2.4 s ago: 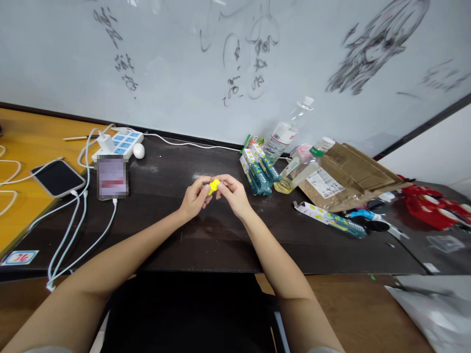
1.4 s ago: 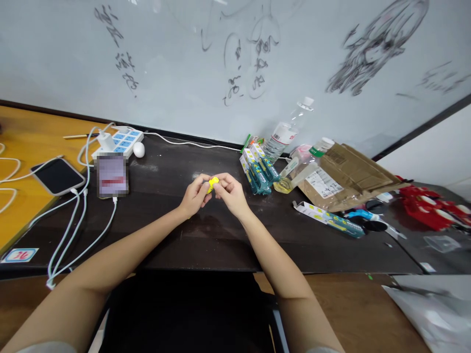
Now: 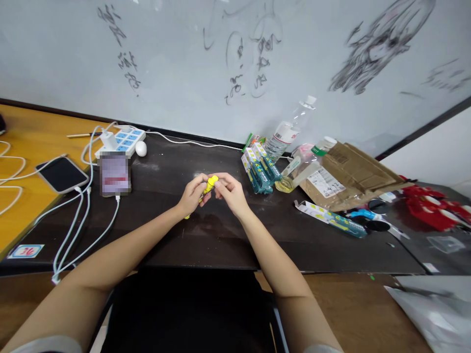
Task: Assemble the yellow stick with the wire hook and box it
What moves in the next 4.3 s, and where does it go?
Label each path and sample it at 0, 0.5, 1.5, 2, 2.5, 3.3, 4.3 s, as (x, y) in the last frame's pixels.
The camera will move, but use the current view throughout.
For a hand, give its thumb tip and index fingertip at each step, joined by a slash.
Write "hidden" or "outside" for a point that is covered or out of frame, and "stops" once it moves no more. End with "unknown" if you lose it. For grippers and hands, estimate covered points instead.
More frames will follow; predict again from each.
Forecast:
left hand: (255, 177)/(257, 180) (259, 183)/(261, 191) (262, 183)/(265, 184) (264, 179)/(266, 183) (264, 181)/(267, 184) (265, 183)/(268, 185) (266, 187)/(269, 187)
right hand: (263, 178)/(257, 174) (267, 177)/(264, 174) (264, 183)/(263, 179) (264, 183)/(262, 177) (268, 181)/(262, 176) (268, 180)/(267, 179) (267, 184)/(273, 184)

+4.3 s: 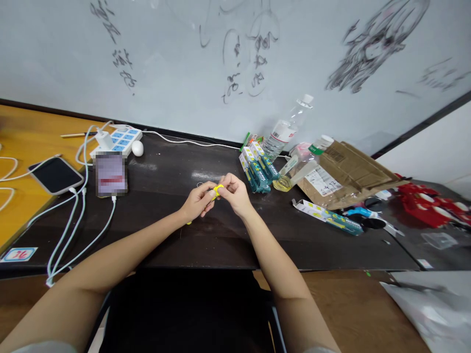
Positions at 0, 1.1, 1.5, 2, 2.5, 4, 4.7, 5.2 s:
yellow plastic stick: (206, 202) (206, 202) (206, 202) (207, 202) (210, 200) (227, 188) stops
left hand: (263, 186)/(267, 187) (263, 186)/(267, 187) (263, 185)/(266, 185) (263, 186)/(267, 187) (261, 184)/(265, 188) (262, 188)/(264, 195) (264, 192)/(261, 196) (265, 191)/(264, 199)
right hand: (264, 184)/(270, 183) (264, 185)/(271, 184) (267, 186)/(264, 181) (262, 186)/(273, 184) (276, 182)/(273, 178) (294, 178)/(290, 173) (290, 178)/(285, 173) (290, 178)/(285, 174)

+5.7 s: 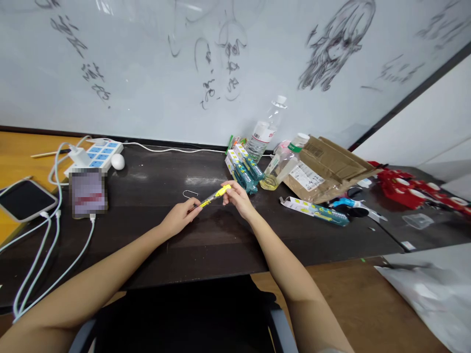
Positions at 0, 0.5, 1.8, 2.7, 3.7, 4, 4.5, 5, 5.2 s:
yellow plastic stick: (208, 200) (210, 204) (196, 213) (197, 212) (177, 213) (184, 220) stops
thin wire hook: (191, 193) (191, 193) (191, 193) (191, 193) (200, 205) (204, 210) stops
left hand: (250, 203)/(249, 203) (252, 200)/(252, 208) (252, 205)/(261, 194) (251, 204)/(255, 197) (234, 184)/(234, 177) (245, 195)/(244, 189) (248, 198)/(247, 194) (248, 200)/(247, 196) (250, 201)/(249, 199)
right hand: (274, 184)/(270, 181) (275, 184)/(271, 181) (273, 183)/(275, 188) (265, 187)/(260, 190) (251, 193)/(255, 189) (253, 202)/(256, 200) (251, 199)/(254, 200) (254, 195)/(254, 197) (256, 195)/(254, 197)

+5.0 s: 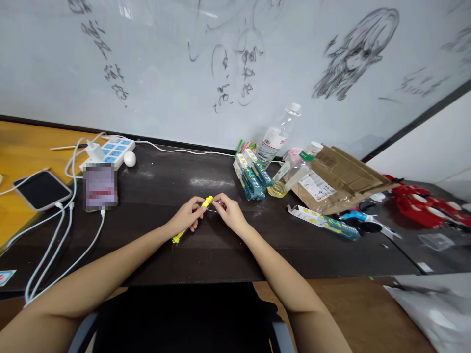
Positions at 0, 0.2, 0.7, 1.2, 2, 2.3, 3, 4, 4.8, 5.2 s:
yellow plastic stick: (193, 218) (193, 220) (191, 223) (186, 228) (191, 222) (191, 223) (188, 225) (192, 227) (191, 227) (194, 224)
thin wire hook: (212, 207) (213, 207) hidden hidden (215, 196) (213, 195) (211, 194) (214, 195) (212, 197) (216, 196)
left hand: (255, 202)/(254, 198) (257, 203)/(255, 201) (259, 204)/(254, 206) (260, 203)/(255, 206) (256, 194)/(252, 198) (253, 194)/(252, 201) (252, 196)/(255, 205) stops

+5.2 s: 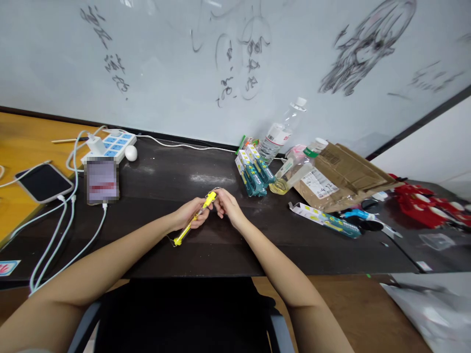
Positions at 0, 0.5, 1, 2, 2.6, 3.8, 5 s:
yellow plastic stick: (195, 218) (195, 218) (195, 219) (203, 208) (223, 200) (235, 193) (232, 195)
thin wire hook: (218, 190) (224, 193) (227, 197) (217, 203) hidden hidden (254, 176)
left hand: (257, 194)/(259, 202) (262, 199)/(261, 203) (262, 199)/(262, 207) (257, 196)/(259, 188) (265, 207)/(264, 197) (263, 217)/(271, 203) (266, 210)/(264, 214)
right hand: (266, 186)/(260, 190) (263, 191)/(261, 194) (263, 194)/(261, 194) (266, 191)/(264, 188) (280, 178)/(275, 181) (297, 171)/(289, 175) (312, 169)/(311, 166)

